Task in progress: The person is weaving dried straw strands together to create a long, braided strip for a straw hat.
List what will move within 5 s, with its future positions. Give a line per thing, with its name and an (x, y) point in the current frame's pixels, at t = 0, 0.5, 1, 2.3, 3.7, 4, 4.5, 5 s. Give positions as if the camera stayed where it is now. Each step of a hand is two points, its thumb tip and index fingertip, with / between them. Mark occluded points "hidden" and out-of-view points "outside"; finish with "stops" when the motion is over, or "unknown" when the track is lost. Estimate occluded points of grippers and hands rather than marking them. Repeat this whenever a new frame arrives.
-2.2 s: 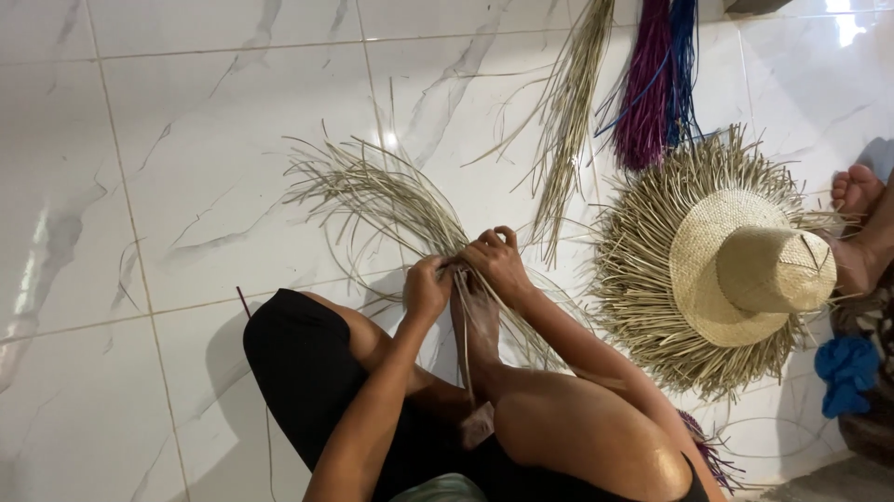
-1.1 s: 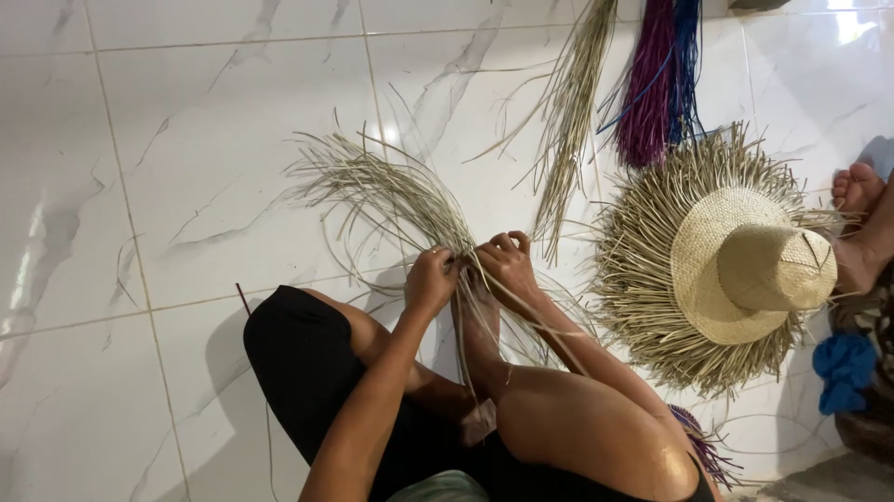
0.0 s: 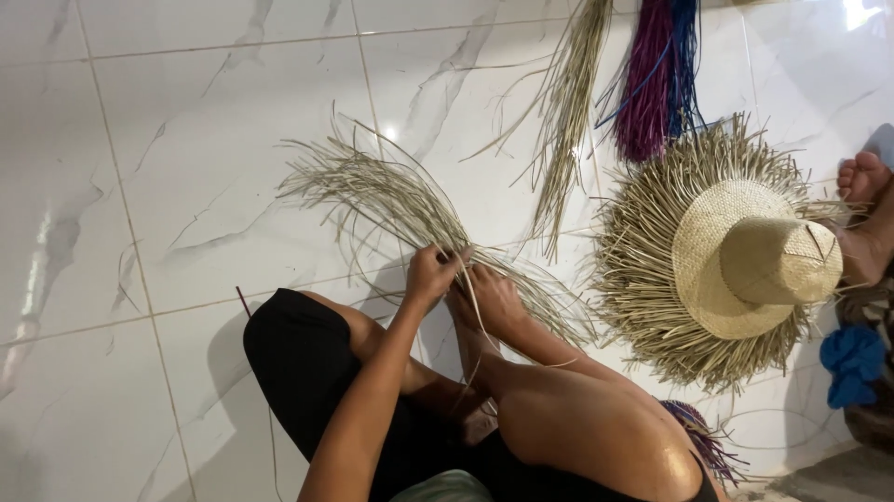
left hand: (464, 255)/(454, 264) (374, 187)/(366, 204) (234, 172)/(197, 177) (456, 284)/(453, 282) (429, 309)/(430, 315) (361, 296)/(363, 294) (275, 269)/(270, 268) (453, 268)/(454, 267)
right hand: (461, 301)/(469, 283) (559, 342)/(561, 335) (562, 192)/(558, 183) (454, 299)/(461, 296) (457, 279)/(459, 278) (518, 222)/(520, 221) (557, 196)/(553, 189) (451, 262)/(454, 251)

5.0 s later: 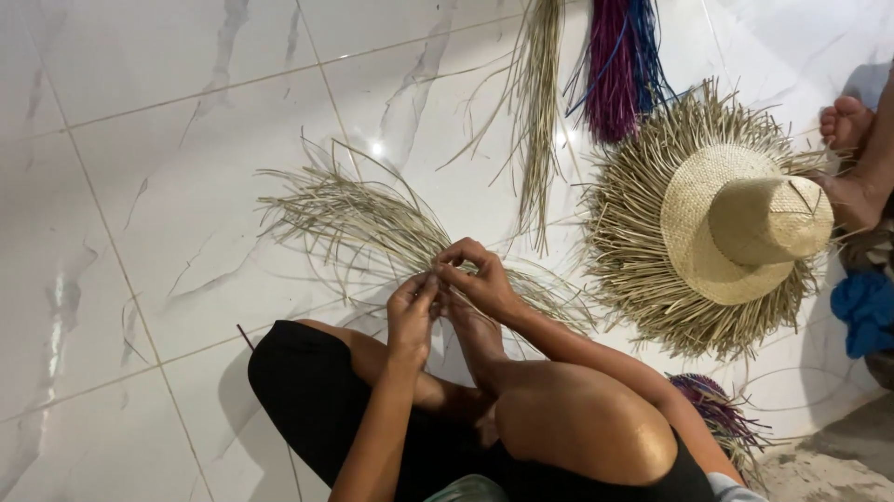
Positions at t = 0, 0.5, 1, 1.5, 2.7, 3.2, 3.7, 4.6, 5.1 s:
partly woven bundle of straw strands: (419, 243) (418, 252) (412, 249) (403, 244) stops
left hand: (437, 277)/(439, 276) (386, 292)/(388, 290) (302, 300)/(304, 289) (416, 293)/(414, 291) (433, 274)/(430, 270) (431, 275)/(430, 270) (432, 273)/(431, 269) stops
right hand: (434, 272)/(435, 260) (548, 161)/(550, 158) (517, 214)/(502, 185) (434, 273)/(441, 267) (447, 265)/(450, 256) (425, 262)/(436, 259) (432, 258)/(439, 260) (439, 269)/(448, 268) (448, 264)/(455, 256)

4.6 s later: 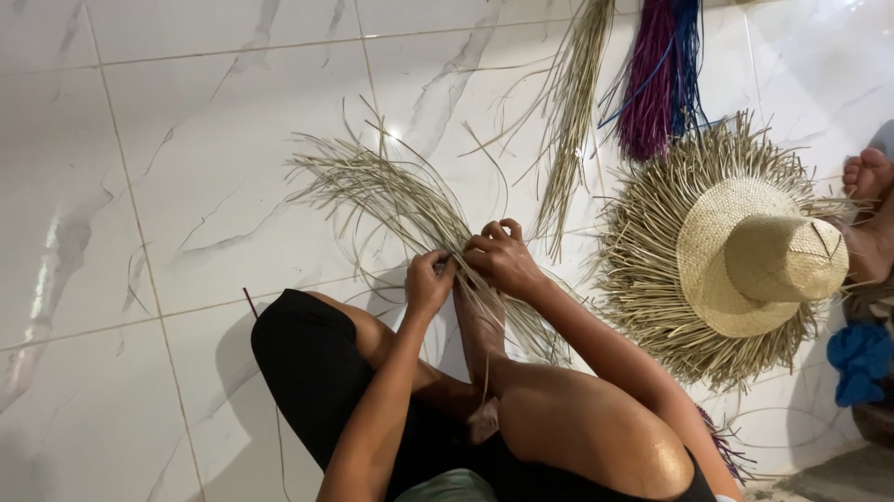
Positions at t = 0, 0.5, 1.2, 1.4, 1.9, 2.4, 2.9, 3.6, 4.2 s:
left hand: (455, 261)/(453, 258) (457, 261)/(458, 258) (472, 256)/(456, 260) (440, 224)/(429, 235) (319, 186)/(299, 197) (405, 217)/(371, 203) (477, 248)/(476, 246) (446, 273)/(439, 276) (361, 267)/(360, 260)
right hand: (461, 261)/(470, 262) (469, 257)/(477, 251) (471, 293)/(472, 283) (494, 302)/(494, 290) (592, 232)/(590, 230) (530, 178)/(534, 179) (483, 241)/(482, 240) (451, 266)/(461, 265) (532, 183)/(534, 184)

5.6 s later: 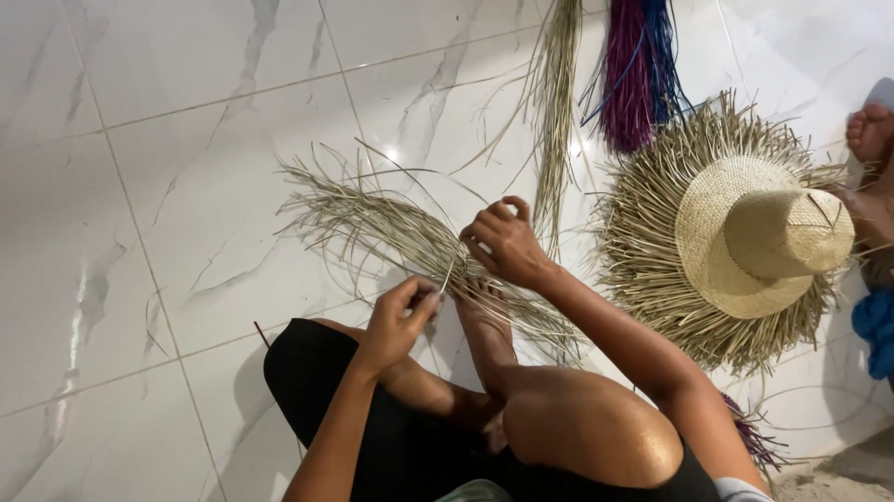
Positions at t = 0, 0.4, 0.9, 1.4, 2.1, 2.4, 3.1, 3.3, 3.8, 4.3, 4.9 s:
left hand: (437, 297)/(441, 295) (247, 309)/(247, 311) (457, 270)/(454, 267) (371, 275)/(373, 271) (446, 267)/(446, 269) (436, 280)/(433, 278) (437, 276)/(434, 274) (440, 277)/(436, 274) stops
right hand: (464, 236)/(470, 236) (562, 177)/(565, 177) (483, 219)/(480, 221) (552, 186)/(545, 197) (468, 232)/(465, 241) (527, 192)/(525, 195) (443, 271)/(450, 263) (447, 270)/(450, 264) (441, 269)/(449, 271) (438, 258)/(447, 254) (443, 257)/(451, 256)

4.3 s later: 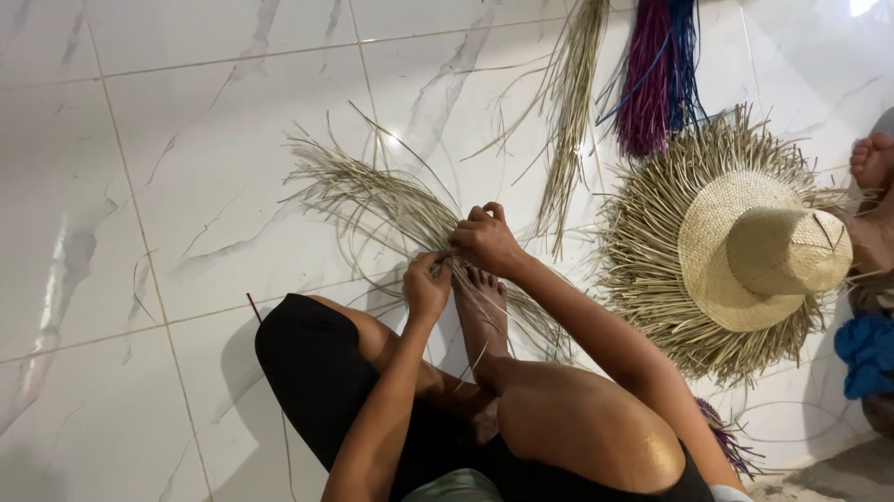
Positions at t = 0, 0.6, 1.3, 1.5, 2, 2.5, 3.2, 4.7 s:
partly woven bundle of straw strands: (429, 222) (433, 225) (436, 228) (435, 227) (440, 230) (444, 230) (444, 236) (447, 237)
left hand: (449, 262)/(448, 261) (453, 266)/(450, 263) (455, 262)/(450, 263) (454, 265)/(451, 265) (456, 263)/(452, 264) (463, 262)/(453, 267) (463, 263)/(454, 270) (465, 287)/(466, 286)
right hand: (449, 247)/(458, 244) (454, 247)/(463, 246) (463, 261)/(465, 262) (452, 252)/(461, 251) (469, 277)/(475, 276) (465, 298)/(471, 288) (582, 248)/(566, 249) (475, 280)/(473, 273)

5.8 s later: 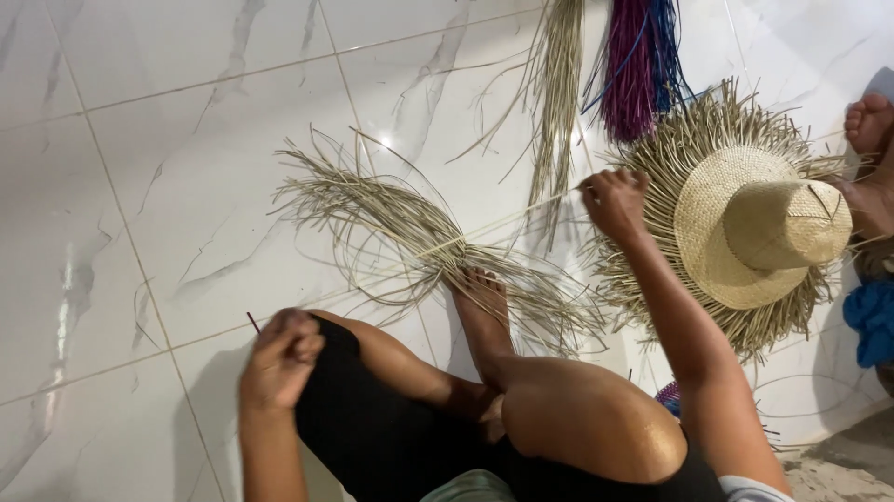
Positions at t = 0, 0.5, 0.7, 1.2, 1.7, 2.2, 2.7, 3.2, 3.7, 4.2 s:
left hand: (301, 325)/(299, 323) (430, 260)/(431, 258) (451, 262)/(453, 259) (353, 270)/(348, 257) (441, 268)/(439, 266) stops
right hand: (583, 188)/(584, 190) (478, 240)/(475, 232) (455, 254)/(454, 251) (513, 205)/(509, 213) (473, 228)/(473, 226) (475, 239)/(475, 233) (449, 267)/(449, 257) (438, 258)/(448, 257) (442, 262)/(450, 264) (453, 262)/(459, 263)

